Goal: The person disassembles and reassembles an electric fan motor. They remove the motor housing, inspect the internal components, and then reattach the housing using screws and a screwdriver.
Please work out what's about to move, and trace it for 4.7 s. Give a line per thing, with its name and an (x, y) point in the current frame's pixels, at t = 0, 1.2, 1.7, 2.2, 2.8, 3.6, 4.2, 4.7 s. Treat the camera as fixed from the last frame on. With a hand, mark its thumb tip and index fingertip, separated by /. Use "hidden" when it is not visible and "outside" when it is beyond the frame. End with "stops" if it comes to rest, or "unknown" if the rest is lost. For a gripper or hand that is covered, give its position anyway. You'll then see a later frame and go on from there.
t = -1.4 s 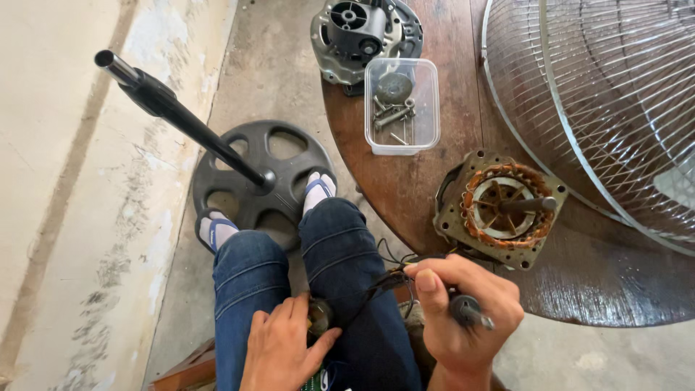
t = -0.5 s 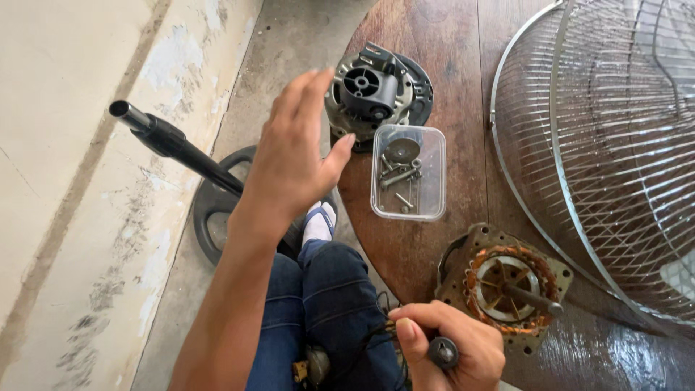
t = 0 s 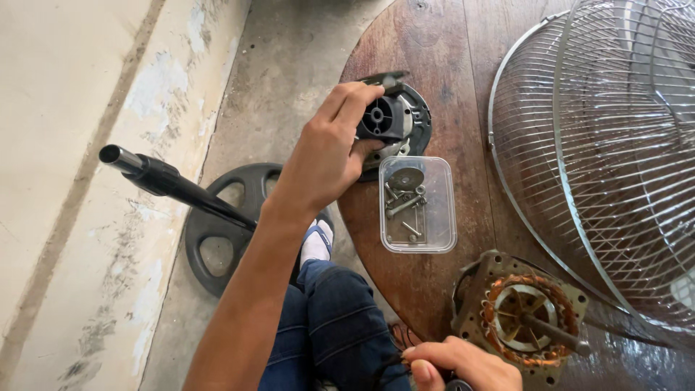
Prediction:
black plastic fan neck joint with metal bracket: (382, 115) outside outside outside outside outside outside outside
fan motor with copper windings and shaft: (521, 317) (521, 317) (521, 317) (521, 317) (535, 337) (500, 350) (515, 339) (515, 313)
black-handled screwdriver: (458, 387) outside outside outside outside outside outside outside
left hand: (376, 145)/(380, 91) outside outside outside/(437, 294) (537, 390)/(491, 267) outside/(486, 279) outside/(485, 274) (528, 348)/(446, 265)
right hand: (416, 352)/(417, 353) outside/(412, 378) outside outside outside outside outside outside

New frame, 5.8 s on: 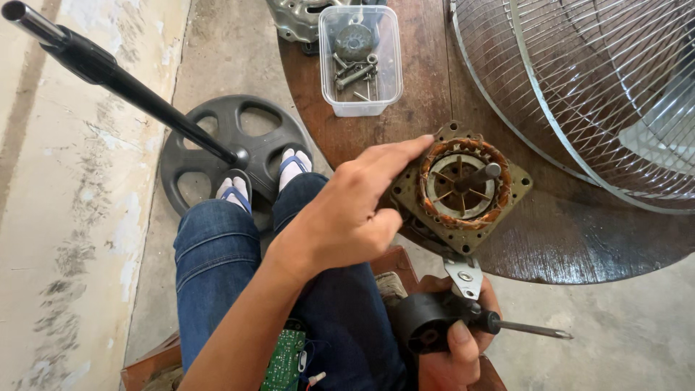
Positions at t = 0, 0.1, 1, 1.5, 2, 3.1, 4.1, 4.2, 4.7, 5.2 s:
black plastic fan neck joint with metal bracket: (432, 317) (436, 313) (469, 286) (461, 285) (463, 288) (439, 293) (395, 293) (392, 293) (380, 293) (377, 306)
black-handled screwdriver: (498, 324) (500, 321) (518, 281) (513, 283) (515, 290) (491, 296) (451, 300) (442, 295) (455, 303) (520, 312)
left hand: (388, 205)/(423, 135) (379, 204)/(415, 146) (399, 218)/(399, 192) (393, 277)/(388, 225) (392, 257)/(391, 234) (413, 251)/(409, 227) (378, 246)/(381, 235) (377, 245)/(378, 235) (370, 247)/(374, 233) (373, 256)/(377, 249)
right hand: (461, 320)/(469, 274) (464, 314)/(473, 266) (503, 288)/(474, 256) (495, 286)/(490, 245) (494, 291)/(492, 250) (460, 295)/(461, 254) (416, 330)/(417, 263) (410, 328)/(415, 265) (429, 317)/(422, 263) (471, 269)/(491, 267)

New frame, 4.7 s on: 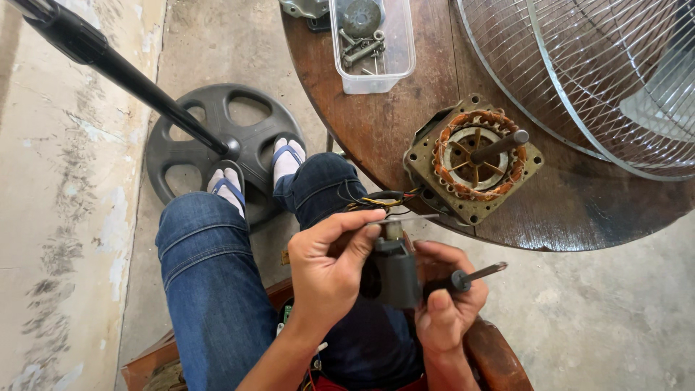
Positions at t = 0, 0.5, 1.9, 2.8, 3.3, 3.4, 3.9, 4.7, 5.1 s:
black plastic fan neck joint with metal bracket: (391, 274) (388, 287) (487, 302) (435, 315) (341, 300) (333, 298) (309, 301) (307, 297) (301, 305)
fan motor with copper windings and shaft: (475, 159) (475, 159) (480, 162) (311, 274) (273, 252) (265, 248) (245, 239) (245, 240) (251, 251)
black-handled screwdriver: (464, 280) (525, 286) (559, 301) (503, 297) (395, 267) (384, 266) (353, 263) (343, 259) (337, 266)
left hand: (378, 228)/(382, 215) (382, 238)/(386, 231) (488, 221)/(460, 106) (273, 348)/(302, 227) (220, 302)/(257, 233) (213, 288)/(262, 244) (188, 267)/(236, 218) (186, 260)/(241, 227) (189, 274)/(239, 242)
right hand: (440, 295)/(428, 244) (476, 248)/(496, 244) (552, 301)/(543, 237) (474, 316)/(473, 236) (360, 293)/(365, 214) (350, 291)/(355, 214) (319, 284)/(325, 224) (316, 270)/(317, 226) (309, 283)/(310, 229)

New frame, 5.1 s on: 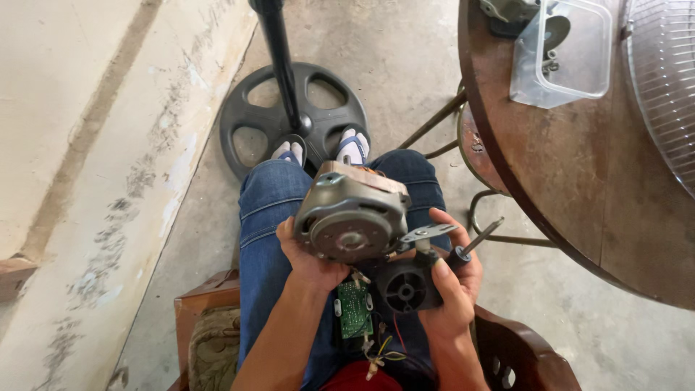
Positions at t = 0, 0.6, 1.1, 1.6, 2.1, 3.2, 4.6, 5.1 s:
black plastic fan neck joint with metal bracket: (410, 280) (353, 288) (335, 276) (317, 271) (343, 238) (352, 174) (368, 158) (366, 153)
fan motor with copper windings and shaft: (352, 215) (290, 227) (240, 204) (237, 200) (237, 204) (279, 207) (309, 213) (312, 211)
black-handled screwdriver: (463, 254) (395, 244) (369, 228) (350, 222) (379, 200) (387, 142) (385, 124) (380, 122)
left hand: (286, 217)/(338, 203) (215, 247)/(277, 210) (167, 230)/(250, 179) (164, 229)/(249, 178) (168, 241)/(240, 180) (271, 258)/(247, 186) (257, 227)/(278, 182) (271, 242)/(286, 182)
right hand: (436, 261)/(434, 212) (372, 265)/(365, 206) (348, 242)/(339, 197) (326, 241)/(323, 191) (359, 207)/(356, 170) (383, 152)/(355, 124) (389, 139)/(347, 121) (384, 133)/(344, 118)

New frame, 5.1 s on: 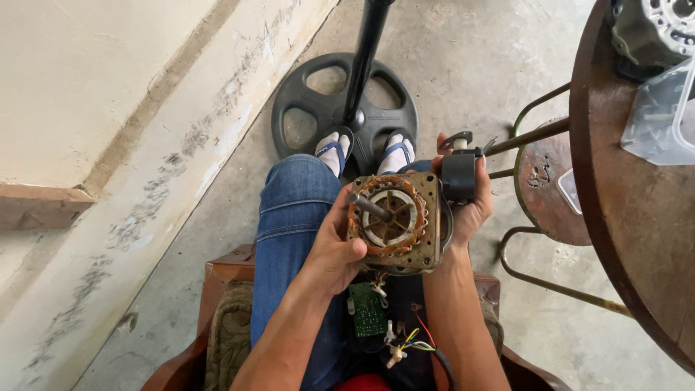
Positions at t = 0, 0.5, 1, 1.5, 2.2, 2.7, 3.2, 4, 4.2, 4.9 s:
black plastic fan neck joint with metal bracket: (459, 176) (449, 181) (457, 187) (460, 196) (444, 196) (450, 210) (426, 237) (448, 234) (441, 236) (447, 225)
fan motor with copper windings and shaft: (395, 220) (383, 218) (387, 224) (392, 248) (380, 239) (370, 253) (333, 241) (319, 227) (316, 228) (297, 226)
black-handled screwdriver: (484, 150) (484, 156) (492, 162) (495, 172) (484, 174) (496, 186) (496, 223) (521, 225) (512, 225) (451, 180)
left hand: (365, 244)/(370, 184) (323, 203)/(355, 177) (335, 217)/(349, 180) (358, 267)/(383, 202) (332, 225)/(372, 198) (323, 234)/(366, 205) (276, 208)/(303, 209) (276, 203)/(329, 195) (285, 204)/(333, 191) (286, 201)/(328, 188)
right hand: (486, 162)/(446, 137) (483, 168)/(448, 140) (490, 174)/(458, 146) (491, 182)/(456, 145) (478, 180)/(451, 146) (491, 194)/(465, 149) (458, 222)/(474, 169) (486, 219)/(503, 171) (476, 222)/(492, 170) (461, 194)/(409, 166)

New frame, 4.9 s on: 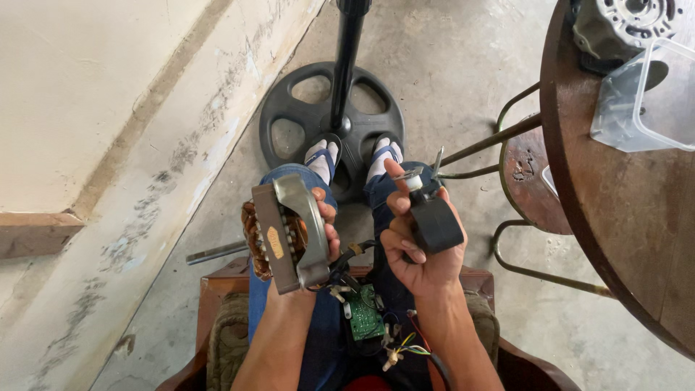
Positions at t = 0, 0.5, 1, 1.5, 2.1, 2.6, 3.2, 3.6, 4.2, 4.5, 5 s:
black plastic fan neck joint with metal bracket: (434, 220) (393, 251) (387, 254) (411, 257) (406, 284) (386, 289) (412, 288) (412, 286) (422, 281) (424, 282) (403, 293)
fan motor with copper windings and shaft: (287, 234) (289, 233) (300, 236) (327, 231) (357, 199) (357, 197) (351, 191) (350, 190) (350, 209) (335, 229) (330, 223)
black-handled screwdriver: (434, 176) (431, 207) (436, 219) (476, 246) (463, 263) (425, 264) (457, 242) (450, 239) (444, 231) (426, 230) (414, 236)
left hand: (274, 209)/(314, 193) (280, 207)/(317, 192) (282, 206)/(320, 194) (274, 201)/(319, 198) (300, 183)/(339, 170) (302, 184)/(337, 167) (298, 183)/(337, 169) (295, 182)/(338, 171) (294, 193)/(333, 184) (283, 202)/(320, 194) (294, 197)/(325, 188)
right hand: (445, 190)/(393, 165) (419, 217)/(399, 169) (407, 223)/(407, 178) (432, 238)/(448, 199) (422, 261)/(432, 215) (392, 266)/(417, 241) (429, 263)/(428, 229) (431, 265)/(420, 229) (443, 257)/(416, 224) (440, 253)/(403, 230) (421, 263)/(390, 241)

